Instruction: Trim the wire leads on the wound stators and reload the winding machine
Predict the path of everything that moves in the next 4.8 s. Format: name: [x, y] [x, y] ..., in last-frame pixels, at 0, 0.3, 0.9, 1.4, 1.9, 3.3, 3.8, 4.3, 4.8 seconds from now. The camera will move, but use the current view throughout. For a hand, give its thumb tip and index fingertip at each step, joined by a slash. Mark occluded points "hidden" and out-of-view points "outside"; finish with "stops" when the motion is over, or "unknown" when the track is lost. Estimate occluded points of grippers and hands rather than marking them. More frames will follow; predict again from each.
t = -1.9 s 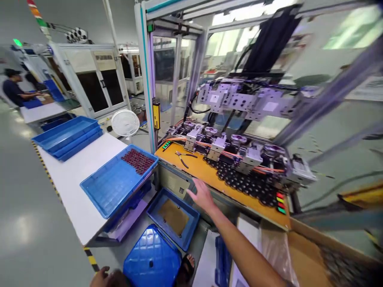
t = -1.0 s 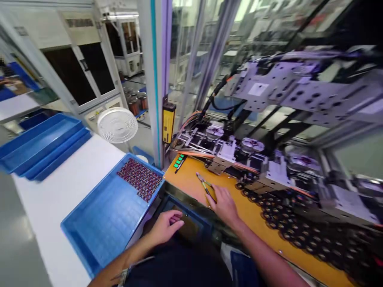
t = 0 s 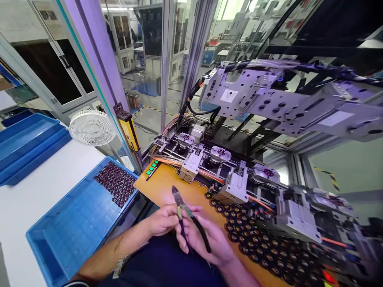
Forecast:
wire cutters with dark handles: [186, 214] [229, 175] [200, 137] [197, 136] [213, 126] hidden [333, 170] [337, 164] outside
left hand: [180, 220]/[192, 219] [182, 207]/[180, 198] [175, 196]/[176, 196] [175, 195]/[175, 194] [174, 194]/[174, 193] [174, 190]/[176, 189] stops
right hand: [195, 212]/[175, 215] [245, 170]/[221, 164] [193, 131]/[197, 137] [192, 134]/[196, 140] [208, 127]/[214, 135] unknown

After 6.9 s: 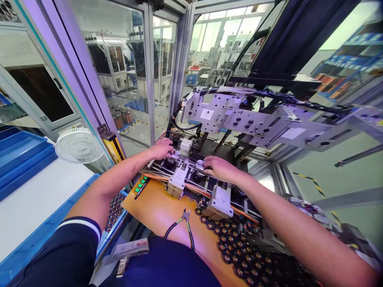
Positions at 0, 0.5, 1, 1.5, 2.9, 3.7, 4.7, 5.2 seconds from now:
copper-wound stator: [172, 152] [171, 149] [156, 211] [161, 200] stops
copper-wound stator: [203, 164] [204, 159] [164, 215] [164, 206] stops
copper-wound stator: [253, 180] [253, 180] [253, 180] [253, 180] [146, 214] [156, 203] stops
copper-wound stator: [314, 210] [314, 208] [314, 206] [314, 205] [163, 224] [159, 209] stops
black unwound stator core: hidden hidden hidden hidden hidden [227, 254] [190, 230] [180, 159]
left hand: [173, 156]/[174, 151] [175, 157]/[176, 152] [160, 211]/[156, 209] [221, 179]/[222, 170] [151, 216]/[149, 215] [165, 217]/[163, 198] [189, 237]/[193, 223] [167, 222]/[163, 201]
right hand: [204, 171]/[204, 170] [203, 168]/[203, 172] [171, 218]/[164, 216] [315, 202]/[311, 195] [164, 225]/[162, 228] [228, 255]/[228, 253] [192, 234]/[188, 234] [179, 164]/[178, 166]

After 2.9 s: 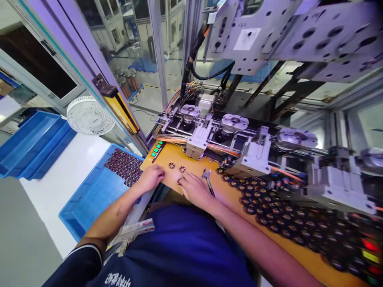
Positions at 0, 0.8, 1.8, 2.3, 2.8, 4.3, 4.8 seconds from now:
copper-wound stator: [162, 175] [171, 165] stops
copper-wound stator: [180, 182] [174, 170] stops
black unwound stator core: hidden [248, 204] [211, 186] [196, 112] [188, 108] [191, 106] [191, 106]
black unwound stator core: hidden hidden hidden hidden hidden [249, 195] [221, 188]
left hand: [167, 176]/[165, 175] [181, 176]/[178, 159] [210, 192]/[215, 179] [184, 180]/[178, 162] [184, 179]/[178, 163] [207, 190]/[207, 189] [219, 196]/[223, 184]
right hand: [181, 183]/[179, 185] [250, 205]/[250, 203] [214, 189]/[209, 189] [196, 119]/[194, 121] [191, 110]/[188, 113] [245, 198]/[240, 196] [223, 193]/[219, 191]

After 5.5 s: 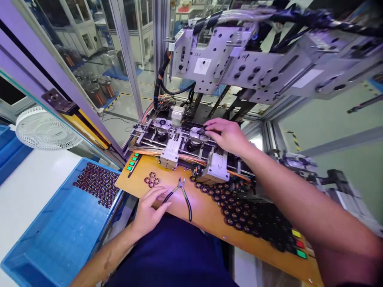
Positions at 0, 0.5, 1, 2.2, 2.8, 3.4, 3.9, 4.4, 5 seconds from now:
black unwound stator core: hidden hidden hidden [206, 214] [252, 140] [249, 142] [247, 141] [250, 142] [250, 142]
black unwound stator core: hidden hidden hidden hidden [199, 177] [199, 177] [197, 180] [218, 234] [215, 221]
left hand: [169, 202]/[169, 190] [170, 208]/[171, 199] [173, 212]/[174, 203] [207, 222]/[208, 207] [192, 214]/[194, 205] [193, 190]/[197, 184] [200, 187]/[197, 184] [211, 235]/[199, 213] [209, 224]/[208, 210]
right hand: [207, 131]/[203, 133] [203, 132]/[200, 135] [212, 141]/[199, 137] [208, 220]/[205, 219] [255, 141]/[250, 143] [258, 148]/[244, 144] [259, 154]/[243, 145] [213, 230]/[209, 222] [214, 225]/[209, 220]

